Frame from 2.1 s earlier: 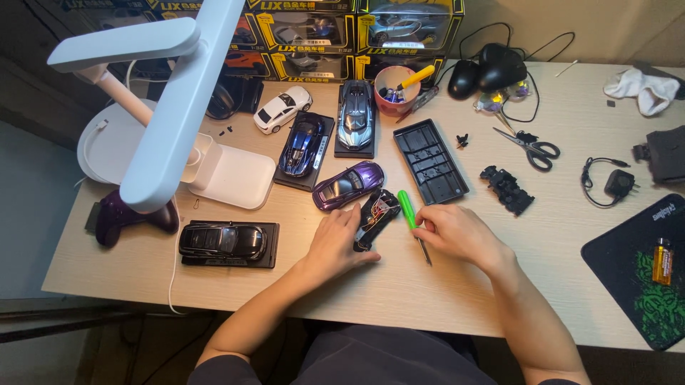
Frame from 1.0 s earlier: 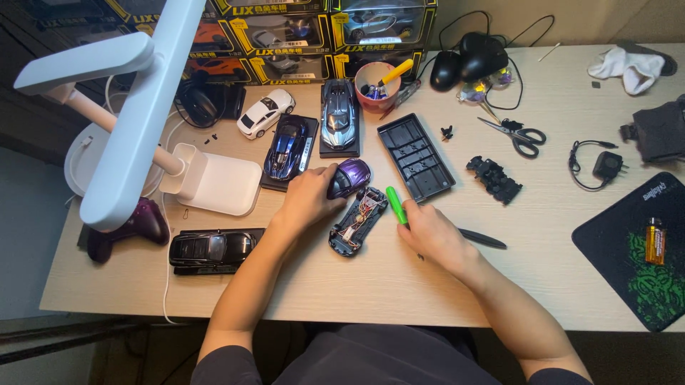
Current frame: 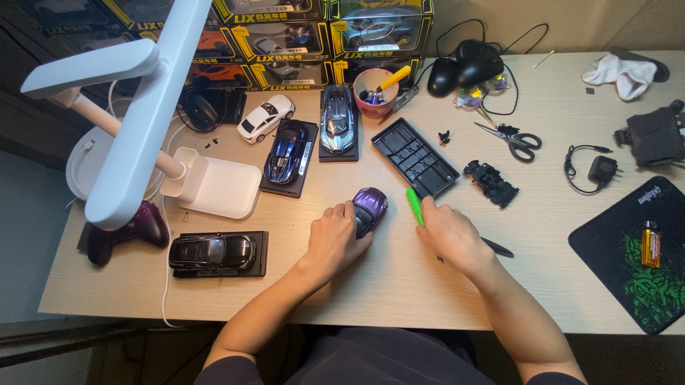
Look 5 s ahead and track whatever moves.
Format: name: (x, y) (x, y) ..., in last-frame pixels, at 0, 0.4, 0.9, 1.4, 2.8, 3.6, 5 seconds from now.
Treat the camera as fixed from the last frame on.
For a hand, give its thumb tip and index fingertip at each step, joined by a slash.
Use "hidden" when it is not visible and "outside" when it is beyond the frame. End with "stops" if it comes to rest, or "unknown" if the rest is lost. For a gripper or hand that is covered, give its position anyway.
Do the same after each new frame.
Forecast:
purple toy car body: (364, 213) (362, 213) (363, 215) (358, 207) (358, 190) hidden hidden
black toy car chassis: hidden hidden hidden hidden (367, 188) (335, 189) (345, 194)
left hand: (370, 236)/(349, 210) (368, 235)/(345, 208) (367, 243)/(348, 209) (362, 235)/(342, 201) (372, 217)/(362, 161) (332, 203)/(354, 184) (341, 211)/(364, 191)
right hand: (425, 225)/(432, 216) (424, 228)/(432, 219) (421, 229)/(430, 219) (411, 225)/(423, 214) (403, 195)/(398, 188) (451, 166)/(447, 171) (422, 176)/(424, 181)

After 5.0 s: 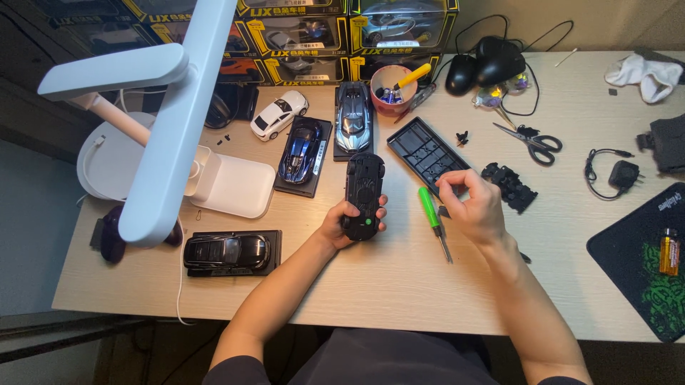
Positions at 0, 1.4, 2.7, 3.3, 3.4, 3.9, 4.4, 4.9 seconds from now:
left hand: (359, 215)/(382, 193) (364, 217)/(385, 196) (364, 222)/(387, 200) (363, 221)/(389, 203) (364, 221)/(391, 203) (366, 221)/(390, 205) (360, 204)/(389, 206) (352, 191)/(381, 195)
right hand: (443, 181)/(445, 185) (377, 159)/(376, 155) (376, 163)/(378, 149) (380, 167)/(382, 156) (381, 168)/(382, 158) (381, 167)/(381, 158) (408, 146)/(402, 145) (451, 182)/(458, 180)

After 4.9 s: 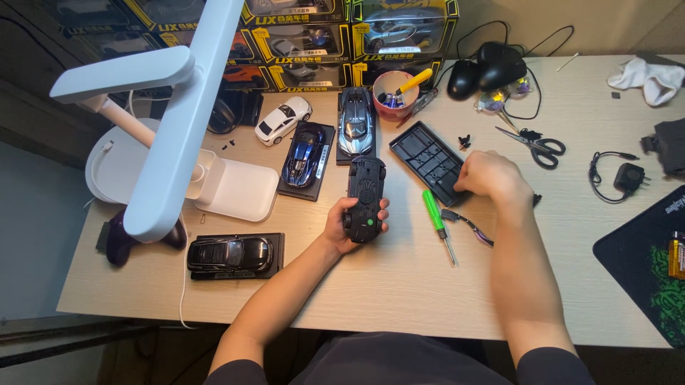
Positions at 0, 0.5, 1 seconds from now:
black toy car chassis: (364, 199) (364, 199) (346, 185)
left hand: (354, 195)/(383, 199) (354, 193)/(384, 198) (346, 186)/(368, 179)
right hand: (453, 186)/(461, 185) (459, 178)/(466, 181) (372, 217)/(381, 218)

